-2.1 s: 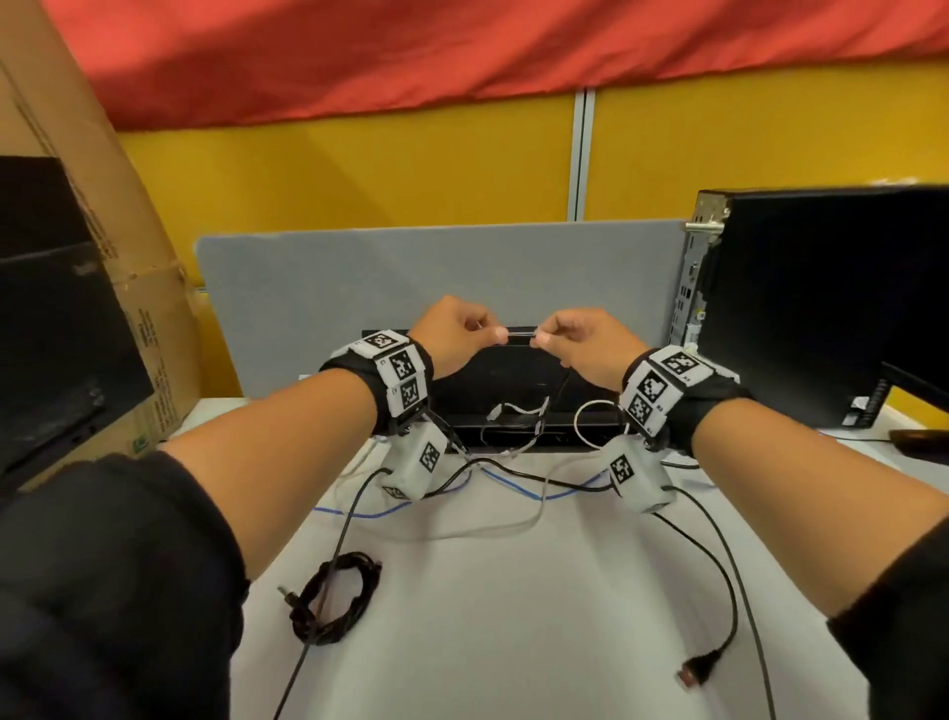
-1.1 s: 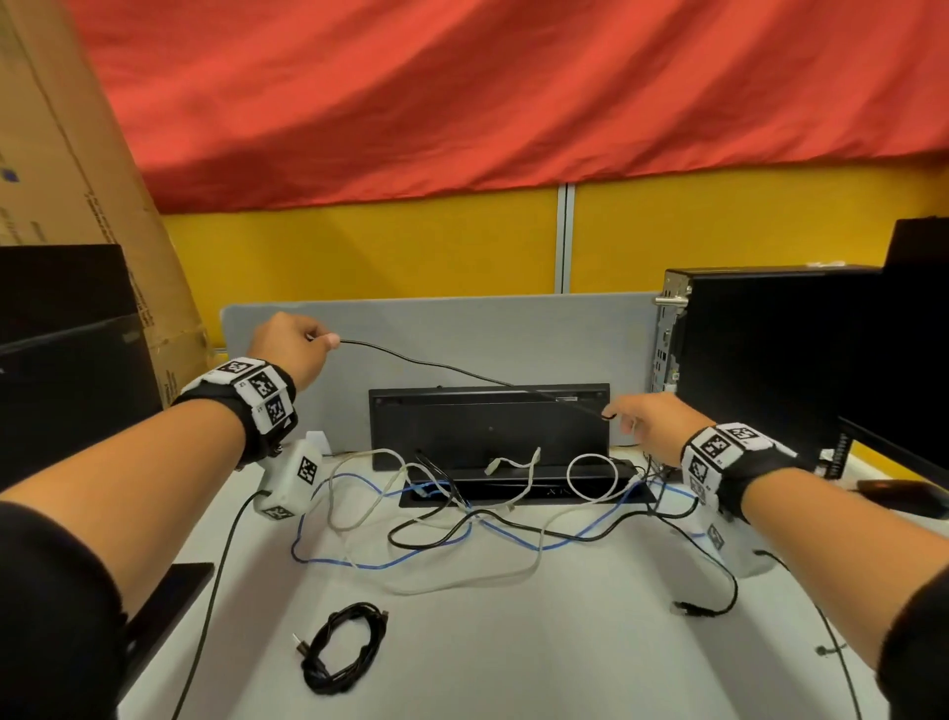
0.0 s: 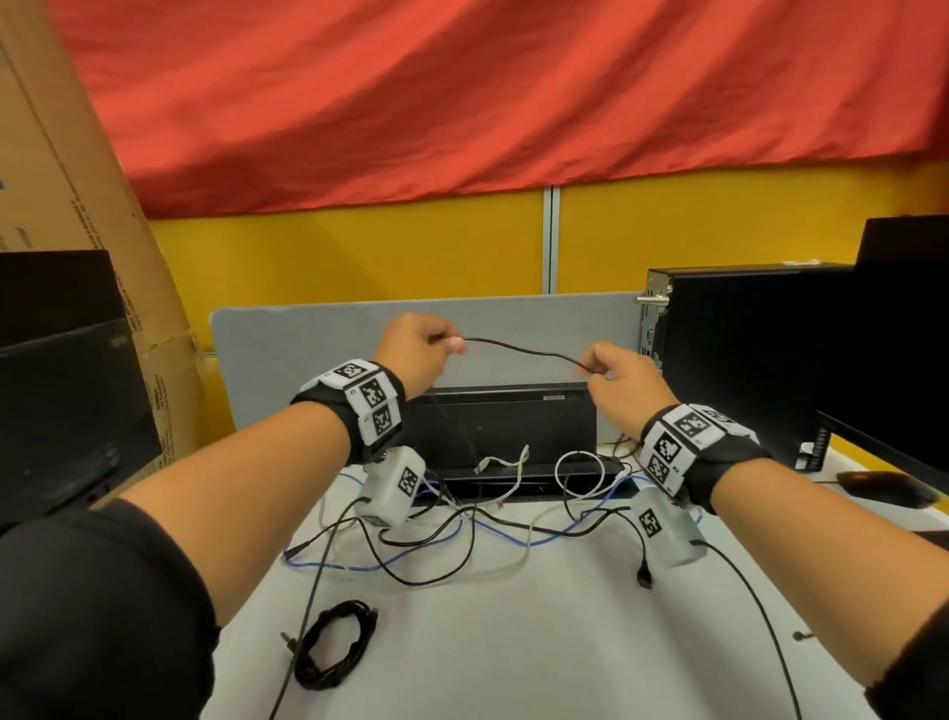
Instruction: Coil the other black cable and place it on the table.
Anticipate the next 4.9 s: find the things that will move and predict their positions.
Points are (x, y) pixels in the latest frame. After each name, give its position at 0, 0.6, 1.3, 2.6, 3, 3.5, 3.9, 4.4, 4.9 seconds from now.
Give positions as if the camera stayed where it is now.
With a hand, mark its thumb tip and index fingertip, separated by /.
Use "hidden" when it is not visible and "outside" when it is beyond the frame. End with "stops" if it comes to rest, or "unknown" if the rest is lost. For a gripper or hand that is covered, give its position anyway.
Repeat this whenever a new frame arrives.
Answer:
thin black USB cable: (526, 350) (476, 378) (508, 376) (495, 375) (504, 377) (552, 387) (494, 441) (449, 413) (484, 426)
left hand: (461, 336)/(467, 348) (343, 321)/(348, 329) (426, 336)/(433, 348) (481, 364)/(480, 384) (449, 379)/(447, 404) (480, 387)/(488, 418) (460, 373)/(463, 342) (457, 395)/(453, 363) (492, 433)/(513, 411)
right hand: (594, 376)/(578, 378) (615, 444)/(610, 440) (597, 427)/(593, 434) (509, 381)/(502, 357) (544, 364)/(545, 373) (605, 375)/(601, 392) (505, 462)/(519, 499) (494, 435)/(506, 468) (502, 394)/(493, 413)

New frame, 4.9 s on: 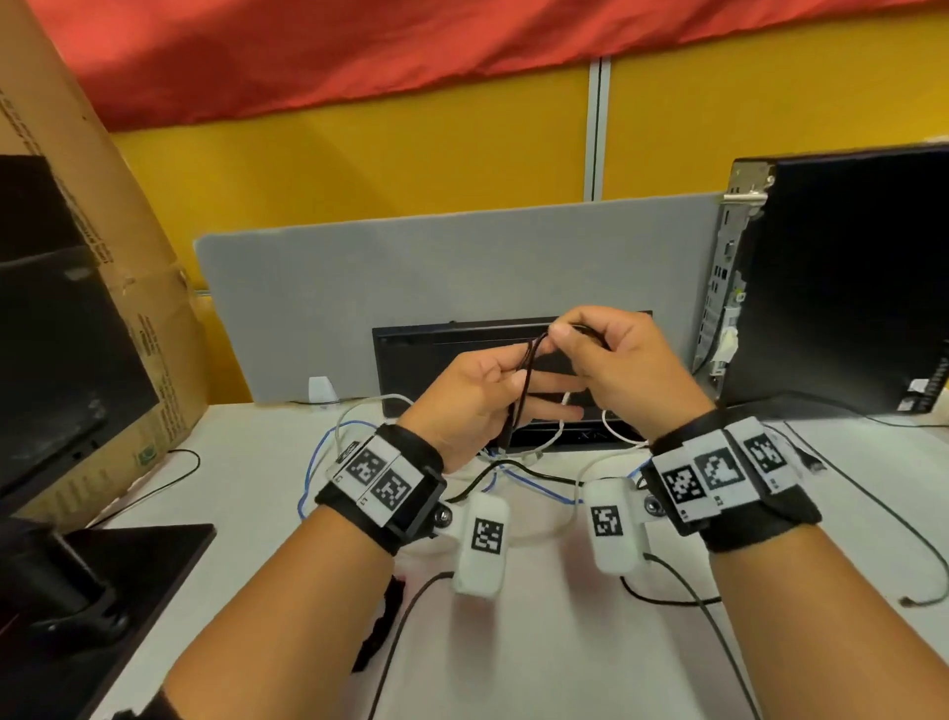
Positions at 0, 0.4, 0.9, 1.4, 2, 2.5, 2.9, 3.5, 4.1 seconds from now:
thin black USB cable: (528, 368) (528, 383) (457, 374) (483, 367) (506, 400) (496, 359) (440, 370) (512, 370) (478, 392)
left hand: (537, 377)/(563, 348) (529, 398)/(563, 380) (442, 340)/(445, 317) (491, 366)/(492, 320) (519, 388)/(567, 388) (467, 337)/(514, 333) (419, 327)/(429, 310) (513, 382)/(547, 365) (476, 339)/(519, 331)
right hand: (552, 327)/(541, 351) (561, 338)/(556, 337) (505, 408)/(496, 435) (509, 447)/(522, 484) (537, 348)/(533, 357) (536, 361)/(540, 397) (496, 430)/(504, 467) (543, 386)/(545, 404) (551, 359)/(524, 346)

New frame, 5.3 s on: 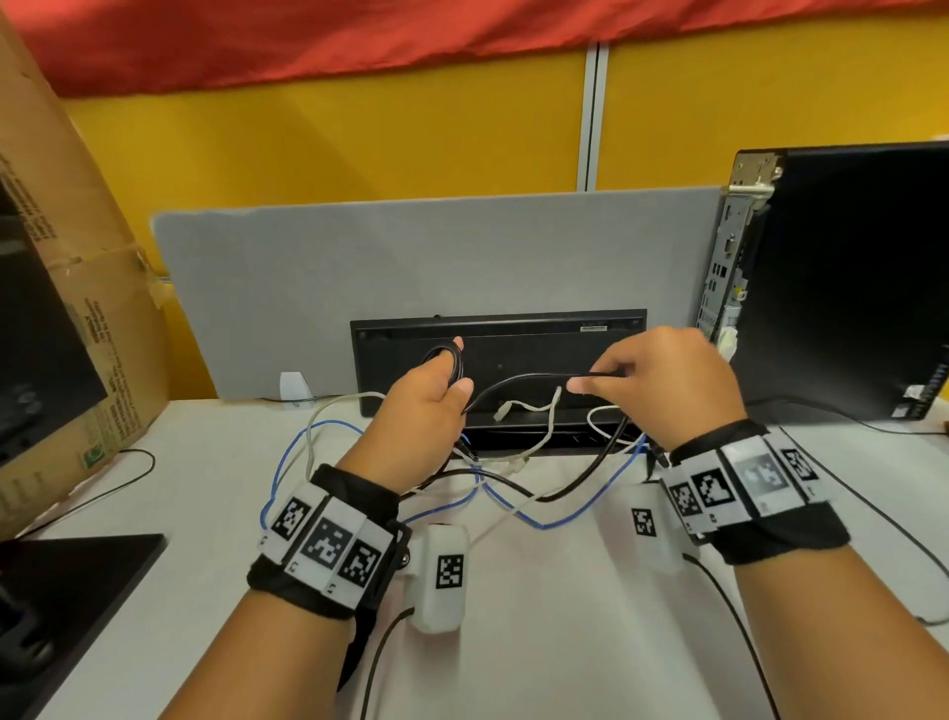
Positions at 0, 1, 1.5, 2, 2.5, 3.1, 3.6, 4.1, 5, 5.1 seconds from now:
thin black USB cable: (458, 367) (346, 331) (433, 333) (496, 382) (502, 399) (504, 381) (504, 423) (477, 417) (458, 388) (462, 388)
left hand: (462, 375)/(478, 360) (317, 325)/(342, 308) (389, 337)/(416, 327) (478, 377)/(467, 408) (478, 361)/(460, 395) (480, 356)/(466, 395) (485, 373)/(500, 407) (455, 350)/(454, 387) (415, 330)/(426, 368) (418, 328)/(430, 368)
right hand: (563, 375)/(587, 383) (641, 397)/(615, 395) (560, 339)/(505, 339) (619, 315)/(590, 325) (519, 358)/(502, 312) (497, 380)/(498, 328) (525, 385)/(508, 396) (478, 377)/(523, 415) (551, 365)/(534, 367) (579, 357)/(561, 361)

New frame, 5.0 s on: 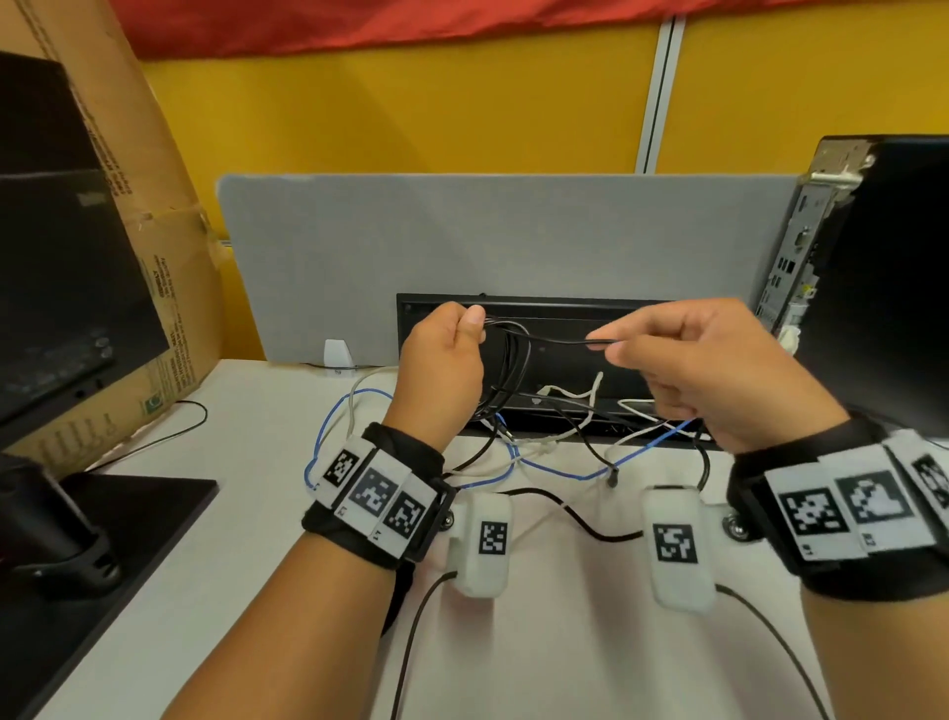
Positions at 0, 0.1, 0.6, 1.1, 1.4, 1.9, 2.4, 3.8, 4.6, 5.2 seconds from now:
thin black USB cable: (512, 364) (514, 364) (474, 342) (459, 339) (488, 350) (502, 352) (538, 355) (540, 386) (511, 350) (469, 343)
left hand: (471, 303)/(481, 341) (475, 301)/(484, 341) (430, 293)/(446, 329) (406, 294)/(424, 329) (433, 305)/(449, 336) (450, 302)/(468, 333) (491, 304)/(510, 333) (502, 367)/(529, 352) (473, 320)/(490, 339) (426, 309)/(431, 338)
right hand: (610, 347)/(592, 347) (638, 341)/(620, 344) (709, 264)/(709, 316) (714, 292)/(712, 330) (595, 365)/(642, 319) (562, 359)/(552, 358) (554, 359)/(533, 357) (658, 333)/(625, 321) (690, 290)/(679, 288) (732, 285)/(717, 322)

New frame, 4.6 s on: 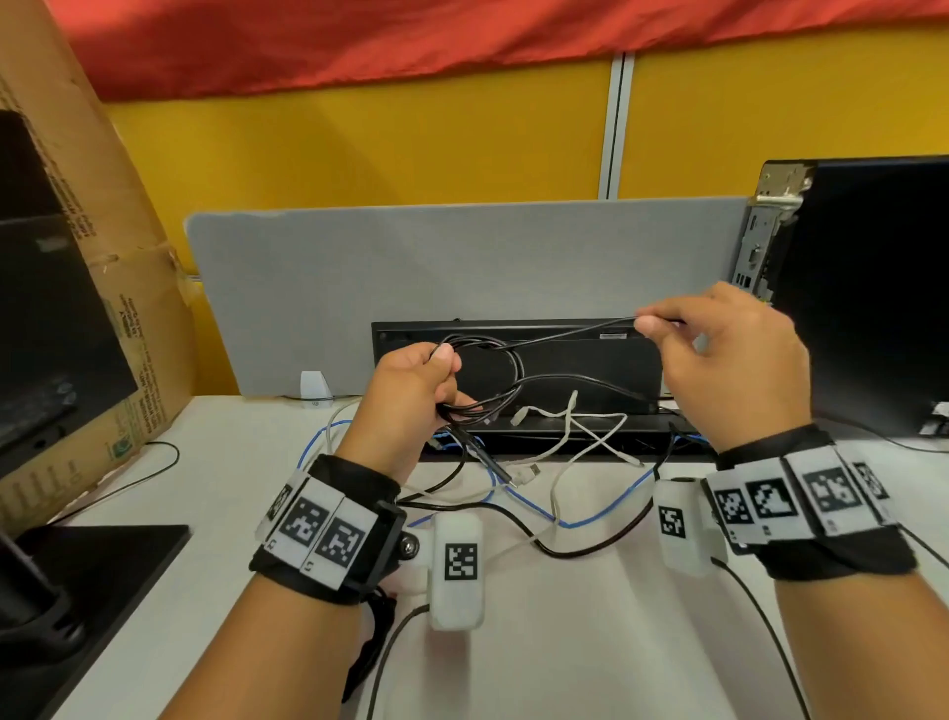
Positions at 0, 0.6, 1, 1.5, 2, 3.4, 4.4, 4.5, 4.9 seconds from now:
thin black USB cable: (482, 377) (440, 372) (426, 369) (491, 379) (519, 363) (497, 368) (427, 338) (430, 335) (497, 340)
left hand: (444, 349)/(460, 368) (397, 340)/(402, 369) (378, 340)/(391, 365) (448, 347)/(458, 375) (477, 335)/(493, 360) (462, 353)/(471, 358) (403, 341)/(407, 345) (415, 340)/(418, 352) (482, 352)/(478, 334)
right hand: (649, 313)/(639, 310) (689, 305)/(678, 341) (681, 299)/(660, 330) (526, 410)/(528, 406) (569, 348)/(550, 357) (584, 352)/(569, 342) (630, 325)/(607, 324) (608, 355)/(581, 351) (516, 389)/(521, 408)

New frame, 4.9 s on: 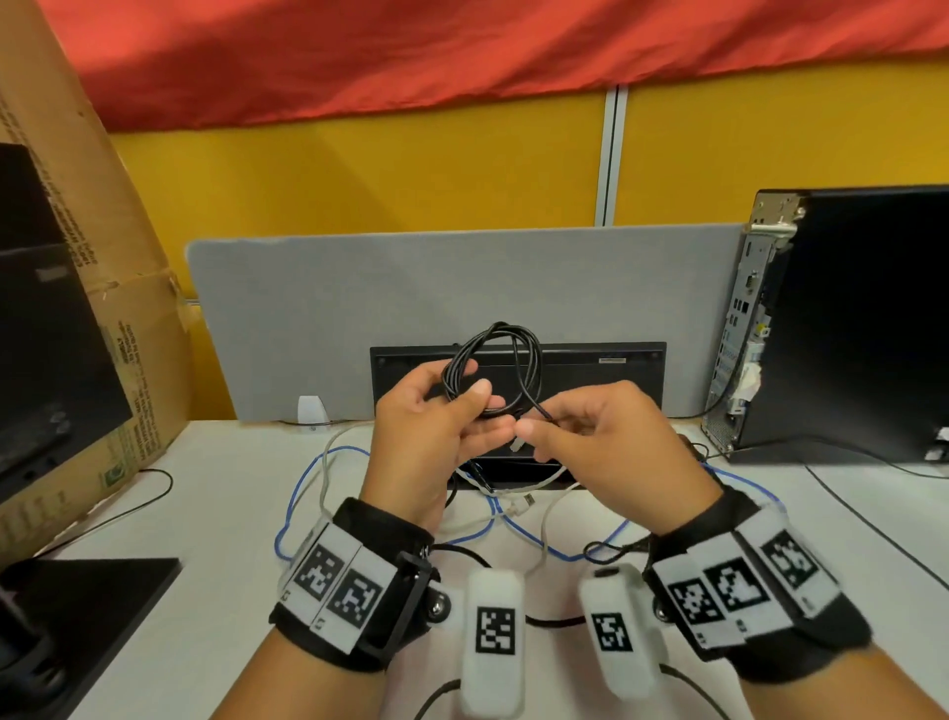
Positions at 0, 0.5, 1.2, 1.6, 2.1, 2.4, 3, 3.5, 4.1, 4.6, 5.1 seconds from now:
thin black USB cable: (495, 370) (512, 396) (503, 427) (514, 423) (538, 441) (531, 454) (505, 439) (459, 424) (458, 417) (485, 430) (517, 413)
left hand: (480, 382)/(476, 364) (490, 372)/(508, 390) (487, 387)/(507, 394) (495, 383)/(517, 383) (524, 415)/(530, 391) (519, 396)/(532, 395) (477, 372)/(480, 382) (431, 363)/(438, 374) (415, 360)/(424, 367) (450, 367)/(457, 374) (465, 362)/(479, 362)
right hand: (515, 421)/(520, 440) (595, 355)/(579, 382) (562, 391)/(547, 382) (566, 388)/(537, 394) (543, 410)/(539, 428) (529, 416)/(519, 433) (520, 393)/(519, 374) (609, 367)/(570, 349) (589, 410)/(572, 393) (542, 432)/(544, 457) (546, 400)/(527, 407)

